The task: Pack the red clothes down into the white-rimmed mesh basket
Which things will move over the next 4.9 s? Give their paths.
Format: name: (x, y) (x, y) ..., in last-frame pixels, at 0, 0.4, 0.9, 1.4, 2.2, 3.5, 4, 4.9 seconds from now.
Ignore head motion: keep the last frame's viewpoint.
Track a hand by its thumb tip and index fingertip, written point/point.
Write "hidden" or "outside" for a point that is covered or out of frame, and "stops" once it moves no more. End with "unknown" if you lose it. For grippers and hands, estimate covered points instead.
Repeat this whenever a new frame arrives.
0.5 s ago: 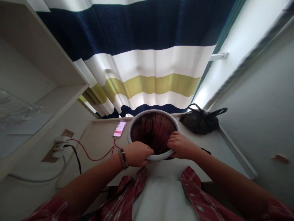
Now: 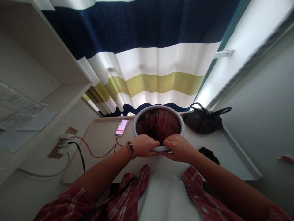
left hand: (159, 156)/(155, 148) (156, 151)/(154, 147) (149, 141)/(150, 141) (144, 132)/(146, 129) (157, 146)/(157, 139) (159, 145)/(159, 141) (156, 163)/(163, 156) (155, 143)/(153, 142)
right hand: (164, 154)/(167, 150) (166, 150)/(167, 147) (173, 139)/(172, 135) (178, 133)/(174, 130) (169, 144)/(167, 139) (168, 143)/(165, 141) (169, 142)/(166, 138) (169, 144)/(168, 142)

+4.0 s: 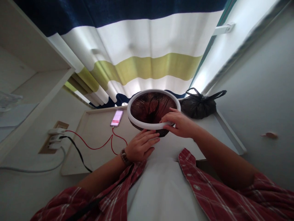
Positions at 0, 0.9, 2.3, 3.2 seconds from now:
left hand: (153, 148)/(160, 141) (151, 130)/(149, 129) (153, 133)/(130, 117) (154, 132)/(152, 129)

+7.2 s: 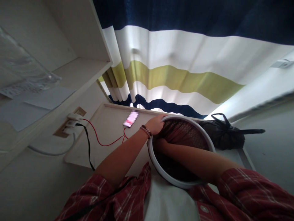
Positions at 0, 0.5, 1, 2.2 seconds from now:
white-rimmed mesh basket with dark liner: (181, 151) (182, 151) (189, 158) (188, 162)
left hand: (165, 123)/(169, 116) (166, 122)/(169, 117) (164, 135)/(160, 125) (166, 136)/(165, 125)

